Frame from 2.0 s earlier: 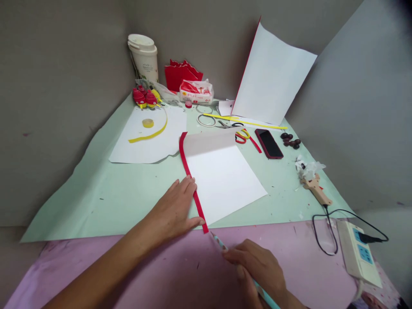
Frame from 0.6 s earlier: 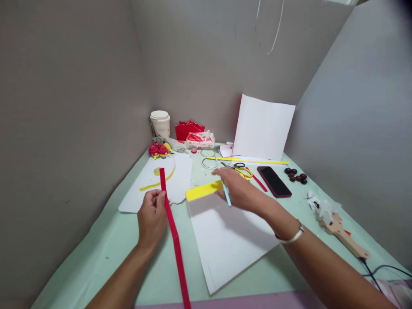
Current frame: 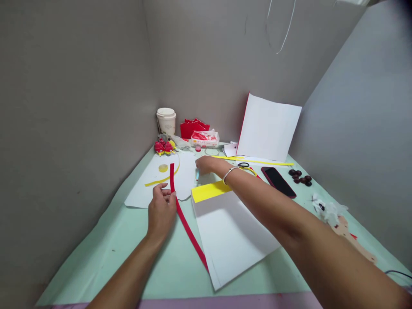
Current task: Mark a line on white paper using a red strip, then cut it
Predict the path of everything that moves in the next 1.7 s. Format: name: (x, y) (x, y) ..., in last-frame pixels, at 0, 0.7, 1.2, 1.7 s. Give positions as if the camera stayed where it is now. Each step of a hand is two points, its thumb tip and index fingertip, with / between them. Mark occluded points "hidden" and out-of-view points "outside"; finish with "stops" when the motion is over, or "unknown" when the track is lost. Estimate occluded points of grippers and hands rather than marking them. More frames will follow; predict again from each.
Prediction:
left hand: (174, 191)/(168, 185) (172, 191)/(170, 185) (187, 197)/(189, 184) (181, 188)/(179, 192)
right hand: (197, 172)/(197, 168) (248, 168)/(250, 166) (237, 170)/(237, 167) (240, 172)/(240, 168)

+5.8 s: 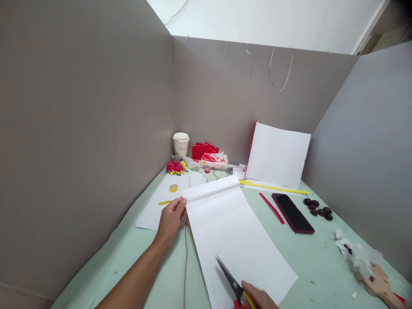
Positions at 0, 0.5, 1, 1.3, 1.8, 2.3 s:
white paper sheet with yellow back: (235, 240) (234, 243) (235, 247) stops
left hand: (187, 199)/(189, 203) (189, 201)/(190, 200) (190, 206)/(189, 206) (191, 208)/(189, 207) (192, 205)/(191, 205) (192, 204)/(190, 205)

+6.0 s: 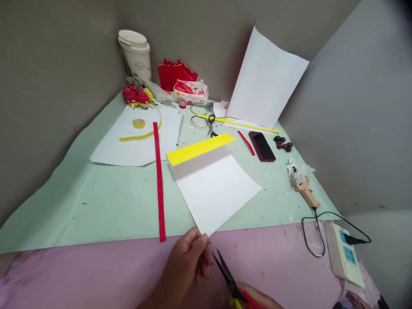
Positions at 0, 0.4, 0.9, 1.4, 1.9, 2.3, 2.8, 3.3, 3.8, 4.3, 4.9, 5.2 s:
left hand: (210, 236)/(208, 253) (209, 236)/(207, 253) (210, 236)/(207, 252) (212, 238)/(209, 254) (213, 238)/(211, 253) (213, 237)/(211, 253) (213, 237)/(211, 253) (214, 238)/(211, 253) (213, 238)/(211, 254) (212, 239)/(210, 255) (203, 228)/(202, 248) (202, 229)/(201, 250)

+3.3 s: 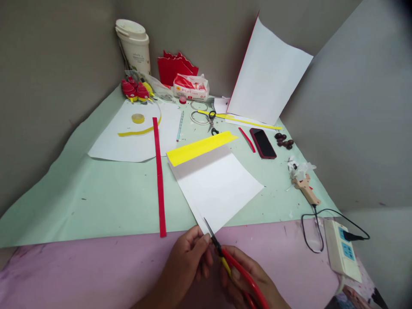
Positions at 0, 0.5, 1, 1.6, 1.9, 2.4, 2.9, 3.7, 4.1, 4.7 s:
white paper sheet with yellow back: (213, 179) (214, 180) (214, 180) (213, 184) (214, 185) (214, 186) (214, 185) (217, 188) stops
scissors with red and yellow handles: (220, 251) (219, 250) (219, 252) (221, 256) stops
left hand: (214, 233)/(211, 249) (213, 234)/(211, 249) (212, 235)/(210, 250) (203, 224)/(202, 243) (203, 225)/(201, 246) (202, 226)/(201, 246) (203, 225)/(202, 243) (206, 228)/(206, 246) (207, 228)/(206, 246) (209, 231)/(208, 248)
right hand: (230, 272)/(219, 259) (229, 271)/(216, 256) (230, 273)/(216, 259) (234, 283)/(217, 265) (233, 281)/(216, 265) (231, 280)/(216, 267) (229, 281)/(218, 268) (227, 275)/(222, 286) (226, 275)/(219, 289) (226, 276)/(219, 285)

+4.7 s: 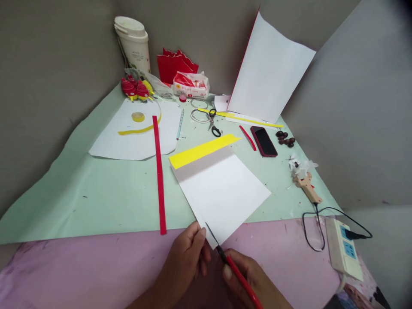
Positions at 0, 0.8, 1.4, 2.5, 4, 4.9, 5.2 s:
right hand: (226, 273)/(219, 281) (226, 273)/(223, 286) (227, 273)/(222, 284) (224, 274)/(222, 286) (231, 271)/(218, 248) (228, 268)/(215, 250) (229, 271)/(214, 251)

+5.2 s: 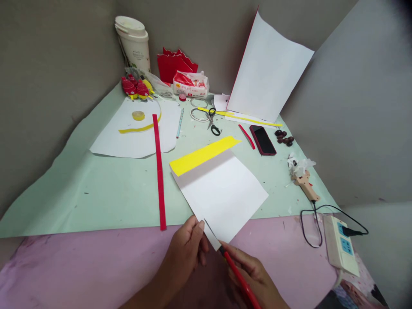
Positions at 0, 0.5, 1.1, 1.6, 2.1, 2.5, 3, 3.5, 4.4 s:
right hand: (227, 265)/(213, 246) (229, 266)/(218, 256) (229, 265)/(218, 259) (228, 261)/(218, 257) (231, 265)/(220, 264) (231, 266)/(221, 266) (231, 263)/(222, 263) (230, 263)/(219, 263) (231, 260)/(226, 258)

